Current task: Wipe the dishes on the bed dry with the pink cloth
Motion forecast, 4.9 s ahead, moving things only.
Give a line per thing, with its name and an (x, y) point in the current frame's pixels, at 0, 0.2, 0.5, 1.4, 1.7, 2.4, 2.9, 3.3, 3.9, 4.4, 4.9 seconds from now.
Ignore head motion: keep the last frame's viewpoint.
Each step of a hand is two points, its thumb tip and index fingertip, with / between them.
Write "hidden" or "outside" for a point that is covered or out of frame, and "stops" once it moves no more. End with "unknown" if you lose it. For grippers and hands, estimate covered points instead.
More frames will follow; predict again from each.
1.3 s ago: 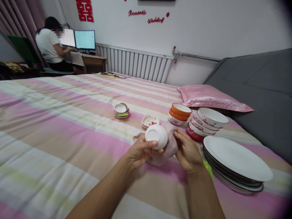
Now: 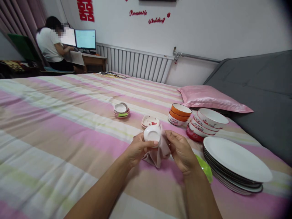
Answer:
small white dish: (152, 135) (154, 133) (155, 130) (156, 136) (157, 135) (152, 128) (157, 138) (155, 129) (161, 134) (157, 134) (154, 128)
left hand: (160, 142)/(158, 133) (159, 138)/(154, 129) (157, 135)/(151, 121) (161, 142)/(160, 130) (158, 137)/(155, 127) (154, 132)/(151, 129) (159, 138)/(157, 133) (155, 133)/(153, 133) (156, 133)/(155, 134) (159, 137)/(156, 136) (155, 131)/(153, 136)
right hand: (166, 132)/(162, 134) (165, 134)/(167, 130) (165, 131)/(163, 128) (164, 135)/(161, 130) (165, 133)/(162, 130) (160, 133)/(158, 132) (164, 135)/(161, 133) (161, 134)/(159, 130) (170, 132)/(166, 129) (164, 134)/(161, 132) (157, 135)/(156, 132)

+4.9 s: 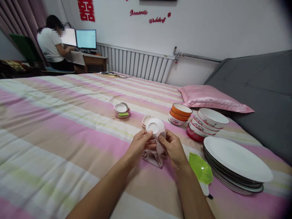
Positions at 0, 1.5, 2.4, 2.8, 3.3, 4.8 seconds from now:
small white dish: (154, 128) (153, 133) (152, 134) (149, 134) (152, 137) (147, 132)
left hand: (155, 130)/(153, 135) (162, 145)/(152, 125) (163, 146)/(150, 125) (161, 143)/(149, 127) (164, 151)/(154, 126) (143, 126)/(153, 127)
right hand: (157, 135)/(157, 132) (162, 132)/(154, 128) (167, 130)/(169, 126) (160, 134)/(159, 132) (156, 136)/(155, 133) (154, 142)/(152, 139)

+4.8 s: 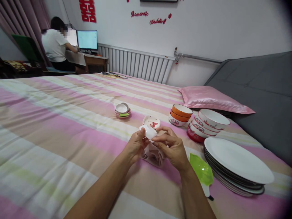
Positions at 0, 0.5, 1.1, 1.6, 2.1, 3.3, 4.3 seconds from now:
small white dish: (148, 133) (150, 138) (159, 150) (154, 141) (155, 138) (159, 134) (156, 139)
pink cloth: (153, 155) (157, 156) (167, 152) (160, 156) (160, 158) (159, 155) (155, 157)
left hand: (144, 127)/(153, 128) (143, 131)/(158, 130) (168, 163)/(168, 147) (155, 147)/(157, 124) (163, 152)/(156, 126) (162, 146)/(161, 128) (154, 131)/(158, 143)
right hand: (155, 142)/(153, 139) (161, 137)/(159, 134) (160, 139)/(158, 137) (156, 138)/(162, 134) (158, 137)/(160, 135) (162, 134)/(163, 134) (159, 135)/(160, 135)

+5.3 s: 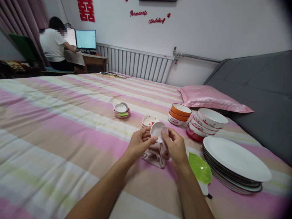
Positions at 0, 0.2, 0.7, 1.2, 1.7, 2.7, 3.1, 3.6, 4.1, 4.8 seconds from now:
small white dish: (158, 131) (158, 131) (158, 131) (159, 132) (157, 138) (150, 147) (156, 135) (156, 137) (149, 147) (159, 134)
pink cloth: hidden hidden (157, 153) (158, 154) (155, 156) (156, 160) (156, 155) (156, 156) (156, 160) (159, 155)
left hand: (160, 138)/(157, 128) (160, 138)/(156, 127) (160, 139)/(156, 125) (161, 139)/(157, 126) (156, 135)/(159, 130) (152, 132)/(154, 143) (160, 140)/(155, 129) (156, 138)/(156, 128) (151, 137)/(157, 136) (160, 148)/(158, 125)

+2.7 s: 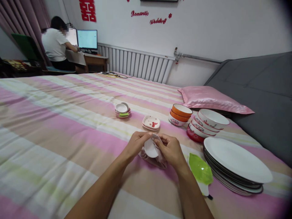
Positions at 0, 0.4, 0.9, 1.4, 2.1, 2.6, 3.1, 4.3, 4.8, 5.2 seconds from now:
small white dish: (151, 147) (157, 135) (157, 137) (150, 147) (161, 134) (157, 138) (156, 139) (158, 137) (158, 137) (159, 140)
pink cloth: (157, 161) (157, 155) (157, 157) (157, 160) (160, 155) (160, 157) (160, 156) (159, 156) (159, 156) (158, 157)
left hand: (153, 133)/(155, 143) (161, 140)/(156, 129) (157, 138)/(157, 128) (152, 137)/(158, 136) (161, 148)/(160, 125) (162, 152)/(159, 126) (161, 153)/(158, 129) (163, 151)/(157, 126) (161, 154)/(159, 128) (158, 153)/(158, 129)
right hand: (154, 138)/(151, 136) (161, 133)/(160, 133) (159, 134)/(158, 133) (153, 139)/(150, 140) (163, 133)/(162, 134) (159, 137)/(156, 136) (157, 138)/(156, 138) (159, 136)/(159, 136) stops

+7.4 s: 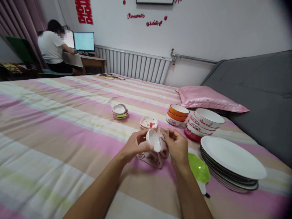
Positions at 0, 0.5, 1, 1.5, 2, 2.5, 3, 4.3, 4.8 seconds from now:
small white dish: (153, 141) (151, 140) (150, 137) (149, 138) (148, 138) (152, 141) (151, 140) (152, 143) (152, 143)
pink cloth: (155, 157) (153, 157) (154, 155) (157, 151) (151, 155) (152, 157) stops
left hand: (155, 149)/(158, 131) (155, 146)/(158, 131) (151, 141)/(154, 130) (145, 132)/(153, 132) (146, 132)/(151, 133) (154, 142)/(157, 130) (153, 141)/(158, 132) (152, 138)/(159, 134) (152, 138)/(160, 137)
right hand: (162, 131)/(162, 131) (155, 135)/(153, 135) (161, 133)/(160, 134) (165, 130)/(168, 132) (153, 135)/(153, 130) (154, 134)/(153, 133) (152, 137)/(151, 137) (157, 136)/(154, 134) (152, 139)/(151, 138)

